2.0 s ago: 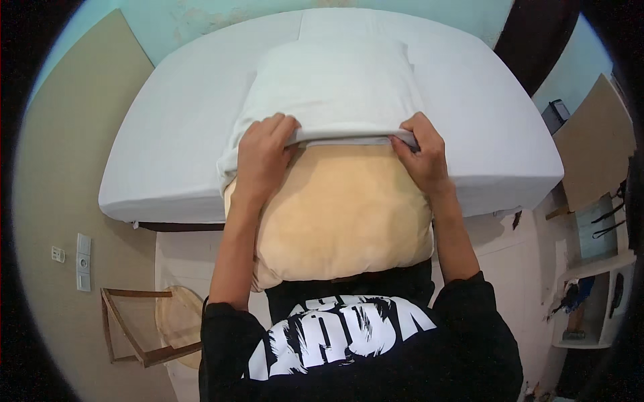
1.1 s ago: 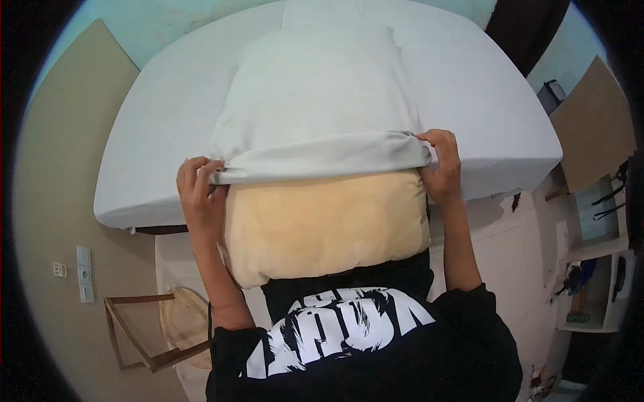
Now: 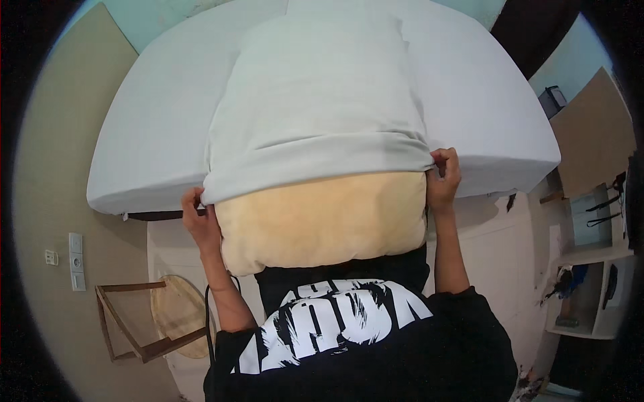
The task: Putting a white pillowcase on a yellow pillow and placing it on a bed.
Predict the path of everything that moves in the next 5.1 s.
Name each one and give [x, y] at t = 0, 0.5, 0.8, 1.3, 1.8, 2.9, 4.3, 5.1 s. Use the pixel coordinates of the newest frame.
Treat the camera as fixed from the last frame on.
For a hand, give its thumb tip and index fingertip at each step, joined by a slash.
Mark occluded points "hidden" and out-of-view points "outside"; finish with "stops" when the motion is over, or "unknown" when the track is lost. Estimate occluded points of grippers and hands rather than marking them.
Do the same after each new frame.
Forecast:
yellow pillow: [324, 216] [324, 221] [323, 220] [324, 220] [325, 212] [338, 218] [342, 222] [349, 226]
left hand: [209, 196]/[201, 188] [215, 205]/[207, 188] [222, 202]/[214, 190] [220, 192]/[214, 195] [240, 235]/[230, 225] [270, 279]/[266, 265] [222, 208]/[220, 193] [306, 192]/[311, 164]
right hand: [426, 166]/[432, 155] [423, 171]/[422, 147] [423, 172]/[423, 151] [426, 167]/[436, 160] [427, 158]/[433, 145] [433, 163]/[439, 162] [439, 174]/[445, 155] [401, 179]/[396, 157]

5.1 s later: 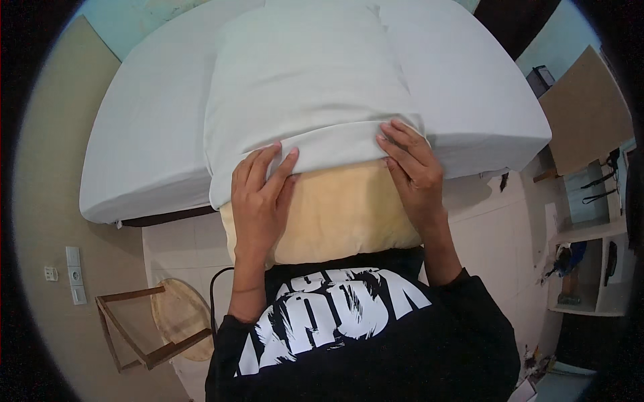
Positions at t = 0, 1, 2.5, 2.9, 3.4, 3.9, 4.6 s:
yellow pillow: [337, 211] [332, 223] [346, 222] [332, 174] [298, 99] [298, 91] [304, 93]
white pillowcase: [310, 90] [304, 100] [310, 93] [303, 58] [260, 25] [271, 12] [274, 10]
left hand: [291, 180]/[294, 151] [244, 200]/[246, 155] [255, 189]/[230, 161] [224, 131]/[186, 99] [205, 103]/[193, 97] [197, 93]/[201, 76] [236, 55]/[229, 53]
right hand: [388, 161]/[381, 138] [427, 175]/[418, 137] [418, 110]/[416, 95] [424, 30]/[423, 20] [355, 20]/[357, 23] [364, 34]/[366, 15] [317, 24]/[320, 18]

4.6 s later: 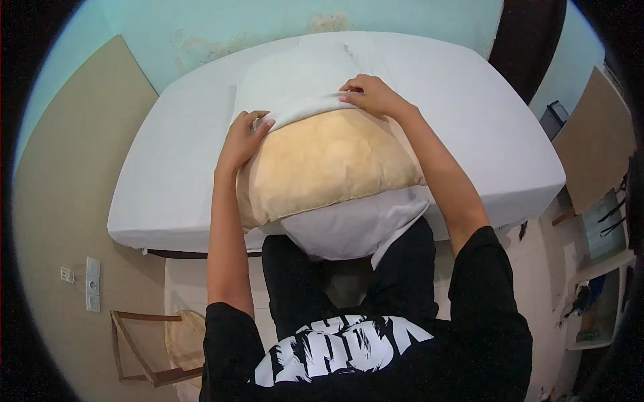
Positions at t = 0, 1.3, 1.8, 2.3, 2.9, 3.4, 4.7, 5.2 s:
yellow pillow: [330, 161] [325, 172] [326, 174] [328, 175] [337, 168] [334, 177] [308, 189] [323, 196]
white pillowcase: [304, 80] [298, 92] [298, 94] [301, 100] [311, 95] [309, 91] [311, 104] [292, 119]
left hand: [271, 122]/[264, 117] [234, 169]/[233, 159] [235, 181]/[235, 172] [240, 185]/[237, 178] [246, 183]/[239, 162] [351, 159]/[343, 122] [363, 170]/[372, 156] [295, 156]/[295, 145]
right hand: [341, 96]/[344, 89] [379, 128]/[380, 119] [385, 126]/[386, 119] [393, 131]/[399, 125] [399, 129]/[398, 117] [375, 135]/[369, 122] [391, 164]/[392, 153] [401, 163]/[398, 154]

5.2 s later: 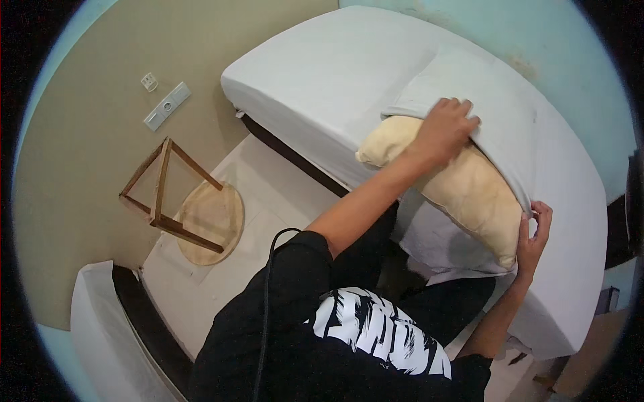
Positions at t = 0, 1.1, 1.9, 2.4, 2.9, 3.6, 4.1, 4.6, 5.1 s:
yellow pillow: [458, 186] [452, 178] [459, 163] [508, 142] [503, 167] [492, 188] [491, 198] [476, 194] [471, 208]
white pillowcase: [481, 109] [485, 102] [477, 94] [495, 71] [495, 84] [487, 105] [485, 113] [481, 118] [488, 136]
left hand: [464, 137]/[471, 129] [415, 121]/[430, 108] [392, 105]/[381, 82] [469, 96]/[461, 84] [441, 116]/[444, 112] [416, 139]/[412, 135] [403, 149]/[397, 136] [390, 153]/[397, 138] [409, 167]/[413, 151]
right hand: [527, 214]/[530, 205] [506, 178]/[512, 168] [431, 176]/[425, 144] [533, 161]/[543, 143] [470, 161]/[479, 118] [458, 173]/[453, 139] [440, 181]/[447, 148] [530, 185]/[535, 169] [527, 220]/[531, 209]

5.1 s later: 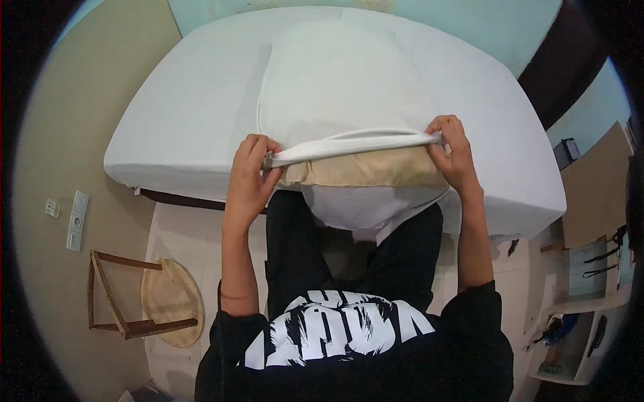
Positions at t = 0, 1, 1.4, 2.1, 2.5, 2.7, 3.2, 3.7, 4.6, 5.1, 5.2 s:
yellow pillow: [364, 168] [364, 170] [350, 180] [360, 187] [352, 183] [355, 180] [370, 173] [345, 92] [335, 107] [335, 159] [335, 170]
white pillowcase: [347, 92] [333, 91] [332, 93] [339, 99] [340, 97] [342, 95] [356, 91] [364, 33] [352, 43] [345, 85] [344, 92]
left hand: [285, 165]/[279, 149] [309, 154]/[304, 145] [281, 153]/[280, 154] [322, 163]/[314, 158] [258, 168]/[250, 148] [264, 169]/[248, 150] [287, 172]/[266, 148] [334, 119]/[338, 70] [335, 127]/[361, 97] [349, 166]/[384, 151] [364, 194]/[394, 176]
right hand: [430, 145]/[430, 133] [425, 140]/[425, 140] [411, 149]/[409, 135] [415, 163]/[420, 158] [447, 160]/[444, 145] [452, 155]/[444, 142] [441, 145]/[436, 131] [408, 86]/[408, 72] [423, 113]/[421, 101] [434, 161]/[438, 152] [442, 174]/[443, 163]

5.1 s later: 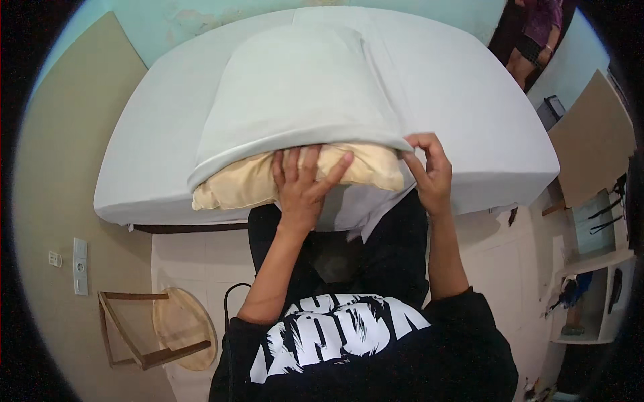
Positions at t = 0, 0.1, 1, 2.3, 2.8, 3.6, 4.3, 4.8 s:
yellow pillow: [302, 171] [305, 181] [305, 197] hidden [376, 23] [405, 131] [377, 165] [338, 128]
white pillowcase: [300, 92] [302, 99] [293, 102] [211, 82] [187, 95] [266, 123] [273, 64] [308, 50]
left hand: [318, 174]/[349, 154] [338, 200]/[364, 177] [196, 203]/[200, 191] unknown
right hand: [405, 154]/[408, 144] [417, 166]/[417, 154] [392, 202]/[404, 168] unknown

